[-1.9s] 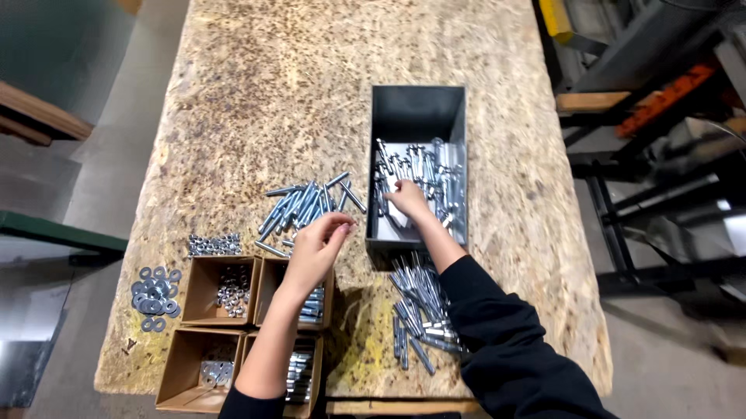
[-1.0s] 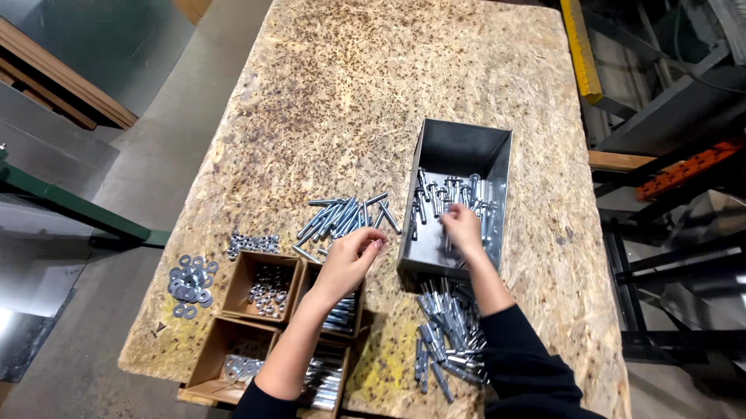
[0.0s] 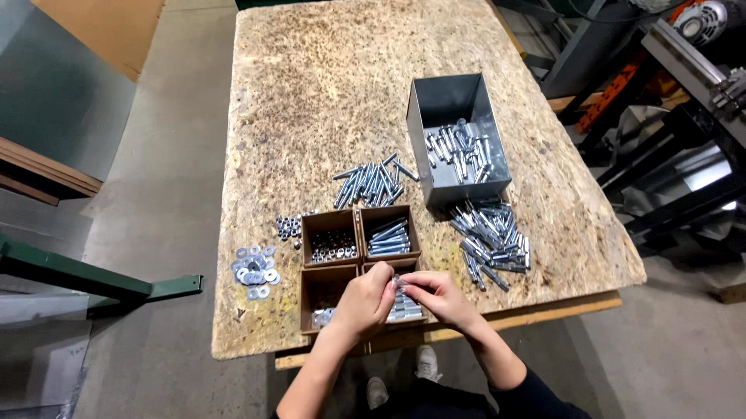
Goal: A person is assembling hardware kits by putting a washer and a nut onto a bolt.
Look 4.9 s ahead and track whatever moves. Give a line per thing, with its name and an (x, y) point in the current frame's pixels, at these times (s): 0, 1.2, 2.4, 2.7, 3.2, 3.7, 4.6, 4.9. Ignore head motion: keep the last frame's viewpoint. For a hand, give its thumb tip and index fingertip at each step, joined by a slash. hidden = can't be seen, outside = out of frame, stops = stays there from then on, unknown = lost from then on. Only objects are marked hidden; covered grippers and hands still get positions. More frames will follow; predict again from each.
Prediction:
steel anchor bolt: (401, 283) (382, 291) (352, 249) (358, 239) (377, 237) (383, 241) (388, 262) (402, 261)
flat steel washer: (397, 282) (378, 289) (348, 248) (355, 238) (372, 236) hidden hidden hidden
left hand: (397, 283)/(396, 279) (373, 289)/(373, 282) (342, 231)/(339, 259) (347, 234)/(347, 230) (340, 242)/(335, 242) (352, 248)/(354, 226) (341, 319)/(339, 306) (341, 312)/(338, 302)
right hand: (404, 287)/(397, 279) (385, 291)/(375, 288) (354, 253)/(346, 246) (361, 244)/(351, 237) (381, 245)/(375, 233) (383, 252)/(377, 239) (393, 270)/(384, 258) (409, 272)/(403, 255)

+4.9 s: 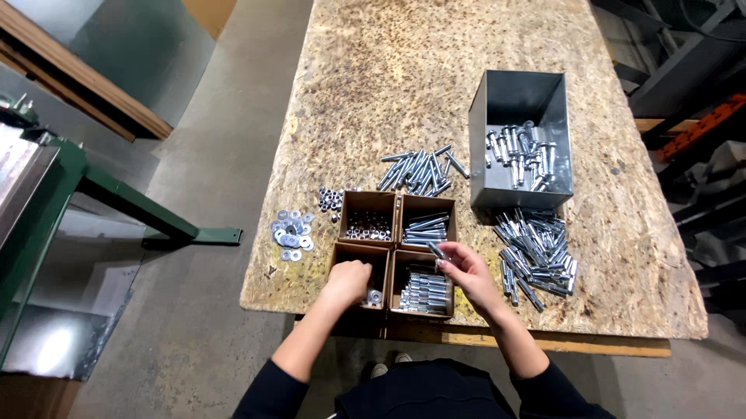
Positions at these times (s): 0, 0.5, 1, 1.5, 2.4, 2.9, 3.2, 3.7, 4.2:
steel anchor bolt: (437, 251) (458, 260) (479, 269) (477, 268) (401, 204) hidden hidden hidden hidden
left hand: (365, 289)/(364, 278) (427, 270)/(433, 266) (411, 257)/(412, 260) (418, 272)/(421, 271) (411, 236)/(415, 238) (427, 229)/(426, 234) (433, 226)/(431, 229) (488, 204)/(490, 204) (521, 169)/(517, 163)
right hand: (442, 263)/(439, 245) (433, 275)/(430, 258) (479, 277)/(474, 268) (480, 278)/(473, 267) (467, 273)/(467, 244) (517, 293)/(519, 272) (518, 293)/(518, 273) (557, 242)/(555, 226) (610, 153)/(610, 142)

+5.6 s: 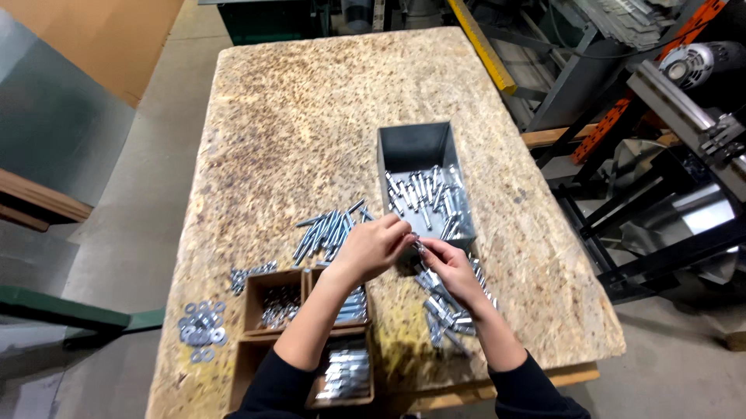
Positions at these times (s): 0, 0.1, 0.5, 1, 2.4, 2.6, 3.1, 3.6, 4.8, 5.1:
steel anchor bolt: (418, 246) (406, 266) (353, 342) (290, 396) (329, 301) (337, 305) (289, 357) (319, 358) (393, 347) (384, 351)
flat steel washer: hidden hidden (350, 336) (292, 384) (324, 298) (332, 303) (285, 356) hidden hidden hidden
left hand: (412, 236)/(408, 232) (401, 260)/(393, 256) (325, 336)/(331, 345) (270, 392)/(275, 388) (298, 299)/(293, 298) (298, 292)/(294, 291) (281, 370)/(289, 344) (280, 380)/(283, 367) (328, 370)/(320, 369) (341, 389)/(336, 383)
right hand: (420, 248)/(411, 238) (409, 267)/(400, 259) (361, 344)/(355, 335) (304, 396)/(293, 387) (331, 308)/(322, 299) (339, 311)/(332, 300) (289, 356)/(280, 344) (327, 367)/(319, 357) (400, 351)/(391, 347) (393, 354)/(384, 349)

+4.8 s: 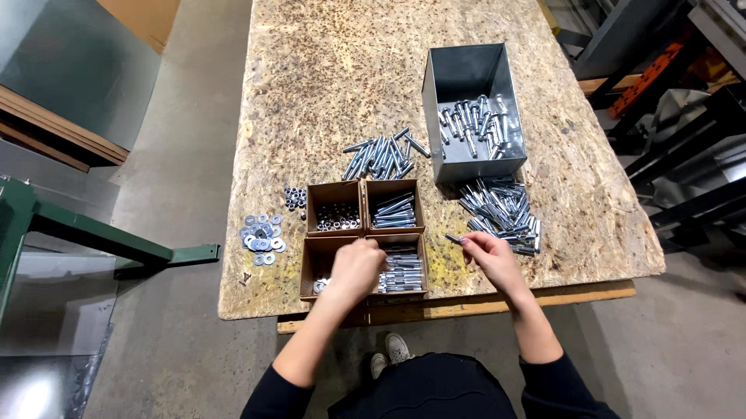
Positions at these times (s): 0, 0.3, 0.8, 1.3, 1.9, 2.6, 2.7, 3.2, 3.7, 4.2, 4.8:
steel anchor bolt: (455, 240) (449, 241) (405, 213) hidden hidden hidden hidden hidden hidden hidden hidden
steel anchor bolt: hidden hidden hidden hidden hidden hidden hidden hidden (494, 125) (452, 162) (380, 238)
flat steel washer: hidden hidden hidden hidden hidden hidden hidden hidden hidden (449, 159) (377, 236)
left hand: (387, 267)/(380, 265) (396, 288)/(391, 282) (372, 258)/(375, 257) (356, 264)/(359, 262) (395, 245)/(399, 243) (457, 153)/(458, 154) (456, 147)/(456, 149) (450, 136)/(450, 139) (458, 134)/(459, 135) (444, 153)/(449, 137) (375, 232)/(369, 235)
right hand: (462, 243)/(453, 240) (457, 243)/(448, 239) (411, 221)/(406, 211) (396, 212)/(393, 214) (437, 208)/(435, 202) (483, 136)/(481, 133) (478, 139)/(476, 137) (471, 141)/(471, 141) (489, 131)/(489, 129) (462, 168)/(455, 159) (384, 244)/(375, 234)

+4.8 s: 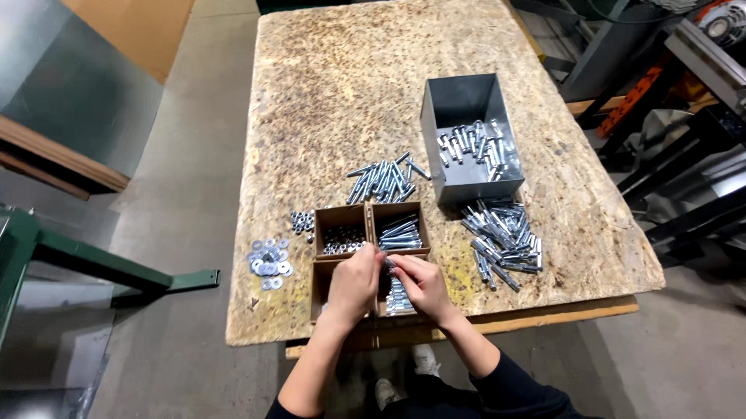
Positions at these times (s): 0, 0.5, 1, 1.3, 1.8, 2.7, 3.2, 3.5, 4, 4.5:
steel anchor bolt: (388, 263) (356, 266) (357, 249) (348, 241) (357, 223) (370, 226) (391, 244) (407, 252) (434, 255) (458, 257)
flat steel washer: (385, 261) (352, 264) (354, 247) (344, 239) (353, 222) (365, 224) hidden hidden hidden hidden
left hand: (383, 257)/(376, 260) (346, 259)/(345, 266) (349, 244)/(348, 247) (341, 224)/(334, 251) (332, 212)/(331, 230) (365, 233)/(368, 210) (353, 300)/(351, 287) (356, 303)/(353, 292) (409, 274)/(413, 269) (392, 291)/(398, 293)
right hand: (392, 268)/(382, 259) (366, 270)/(355, 262) (363, 251)/(350, 244) (357, 243)/(346, 236) (364, 228)/(355, 221) (378, 231)/(370, 223) (403, 251)/(391, 243) (417, 255)/(406, 245) (418, 277)/(409, 275) (465, 263)/(459, 264)

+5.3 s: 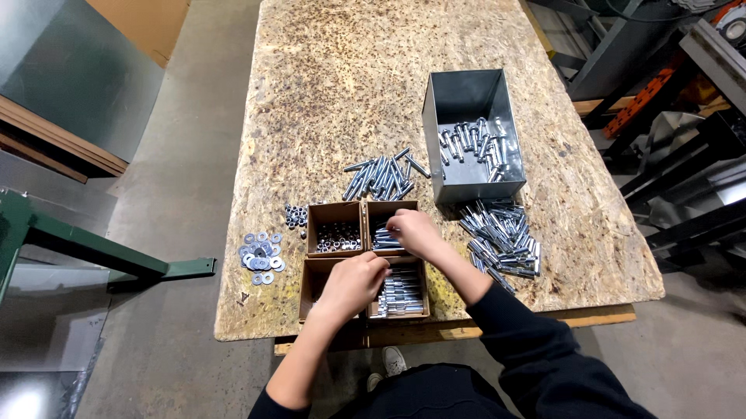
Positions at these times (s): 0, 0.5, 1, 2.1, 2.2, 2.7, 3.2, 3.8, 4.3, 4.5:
steel anchor bolt: hidden hidden hidden hidden hidden (469, 148) (501, 166) (415, 244) (380, 271) (372, 274)
left hand: (385, 273)/(384, 273) (383, 280)/(380, 282) (401, 269)/(402, 267) (432, 167)/(431, 167) (428, 169)/(427, 170) (439, 156)/(439, 158) (435, 170)/(436, 167) (406, 242)/(412, 233) (373, 265)/(373, 264) (365, 262)/(366, 268)
right hand: (391, 234)/(389, 231) (401, 231)/(398, 230) (449, 242)/(446, 236) (460, 148)/(461, 145) (460, 147)/(460, 144) (467, 154)/(468, 149) (498, 175)/(498, 165) (422, 252)/(412, 241) (385, 275)/(378, 265) (374, 279)/(369, 270)

